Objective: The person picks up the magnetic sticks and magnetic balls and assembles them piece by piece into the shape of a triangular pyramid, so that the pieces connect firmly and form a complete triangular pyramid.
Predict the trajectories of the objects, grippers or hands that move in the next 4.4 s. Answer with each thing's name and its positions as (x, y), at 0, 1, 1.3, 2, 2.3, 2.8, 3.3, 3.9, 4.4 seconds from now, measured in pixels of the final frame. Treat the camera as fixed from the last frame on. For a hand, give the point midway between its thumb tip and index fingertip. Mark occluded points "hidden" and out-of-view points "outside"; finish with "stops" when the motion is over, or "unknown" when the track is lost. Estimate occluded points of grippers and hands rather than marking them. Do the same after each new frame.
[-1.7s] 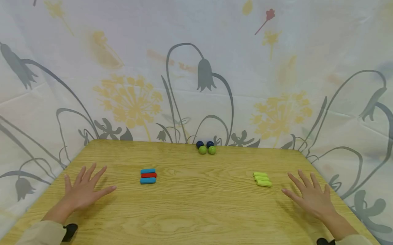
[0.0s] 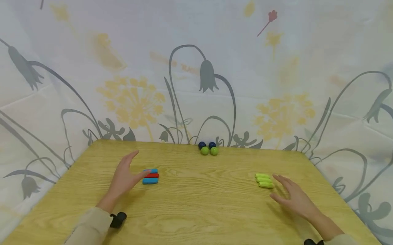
lime-yellow magnetic stick: (266, 185) (266, 185) (265, 186) (257, 191) (257, 191) (257, 192) (255, 195) (246, 198) (236, 198)
green magnetic ball: (205, 151) (205, 151) (205, 151) (205, 151) (205, 150) (207, 165) (204, 182) (202, 193) (205, 195)
left hand: (148, 160) (178, 153) (188, 154) (202, 151) (209, 151) (213, 166) (210, 182) (208, 193) (210, 195)
right hand: (272, 184) (267, 187) (265, 188) (258, 191) (257, 191) (257, 192) (255, 195) (246, 197) (236, 198)

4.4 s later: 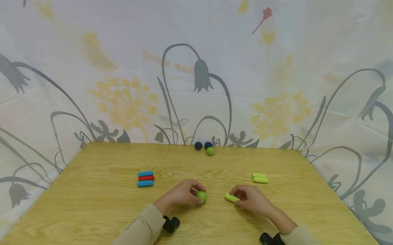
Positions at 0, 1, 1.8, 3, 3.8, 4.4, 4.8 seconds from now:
lime-yellow magnetic stick: (233, 199) (221, 200) (217, 202) stops
left hand: (206, 196) (208, 195) (207, 194) (180, 186) (155, 183) (149, 185) (152, 187)
right hand: (232, 198) (221, 200) stops

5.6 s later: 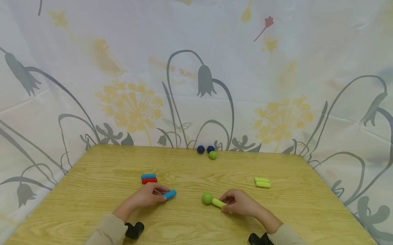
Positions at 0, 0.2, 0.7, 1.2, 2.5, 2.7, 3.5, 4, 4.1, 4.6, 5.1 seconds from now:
lime-yellow magnetic stick: (219, 203) (219, 203) (219, 203) (219, 203) (213, 201) stops
green magnetic ball: (207, 198) (207, 198) (207, 198) (207, 198) (201, 205) (200, 205) stops
light blue magnetic stick: (170, 195) (175, 196) (184, 198) (195, 201) (206, 221) stops
green magnetic ball: (213, 155) (213, 155) (213, 155) (213, 155) (213, 155) (213, 155) (213, 155) (213, 155) (213, 155) (216, 163) (219, 179)
left hand: (170, 195) (175, 196) (185, 198) (195, 201) (204, 205) (205, 206) stops
right hand: (221, 204) (221, 204) (221, 204) (221, 204) (216, 199) (215, 198) (217, 171) (215, 158) (214, 156) (216, 163) (219, 178)

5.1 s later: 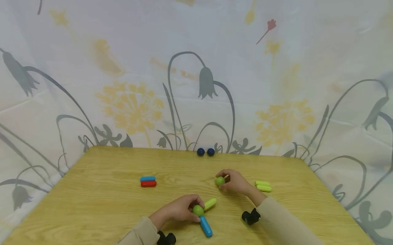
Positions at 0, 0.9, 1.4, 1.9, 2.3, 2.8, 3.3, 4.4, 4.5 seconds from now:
green magnetic ball: (220, 182) (222, 201) (224, 204) stops
lime-yellow magnetic stick: (264, 189) (264, 189) (264, 189) (264, 189) (264, 189) (264, 189) (264, 189) (252, 202) (250, 204)
right hand: (219, 181) (221, 199) (222, 203) (230, 204) (239, 202) (250, 199) (260, 191) (254, 205) (252, 207)

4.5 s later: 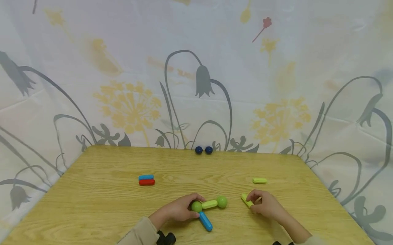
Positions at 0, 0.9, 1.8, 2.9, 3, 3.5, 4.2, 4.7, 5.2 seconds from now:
lime-yellow magnetic stick: (209, 204) (209, 204) (202, 209) stops
green magnetic ball: (196, 207) (196, 206) (197, 224) (200, 227) stops
green magnetic ball: (222, 202) (222, 202) (205, 198) (199, 197) stops
lime-yellow magnetic stick: (247, 201) (227, 215) (214, 208) (211, 206) stops
dark blue magnetic ball: (209, 150) (209, 150) (209, 150) (209, 150) (209, 150) (209, 150) (209, 150) (212, 162) (218, 180)
left hand: (205, 208) (205, 208) (204, 219) stops
right hand: (249, 204) (229, 218) (219, 208) (216, 181) (215, 180) (213, 170) (210, 152) (212, 163) (218, 180)

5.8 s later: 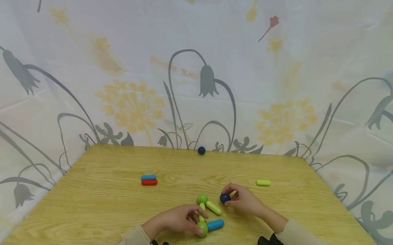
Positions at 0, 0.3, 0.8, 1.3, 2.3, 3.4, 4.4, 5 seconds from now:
green magnetic ball: (202, 229) (202, 229) (202, 229) (201, 228) (199, 223) stops
green magnetic ball: (202, 199) (202, 199) (202, 199) (201, 198) (208, 197) (212, 198) stops
dark blue magnetic ball: (225, 198) (227, 207) (226, 215) (226, 215) (228, 219) (229, 223) stops
lime-yellow magnetic stick: (263, 182) (263, 182) (263, 182) (263, 182) (263, 182) (263, 182) (263, 183) (257, 195)
right hand: (224, 198) (226, 207) (226, 214) (225, 214) (228, 218) (244, 201) (262, 181) (256, 195)

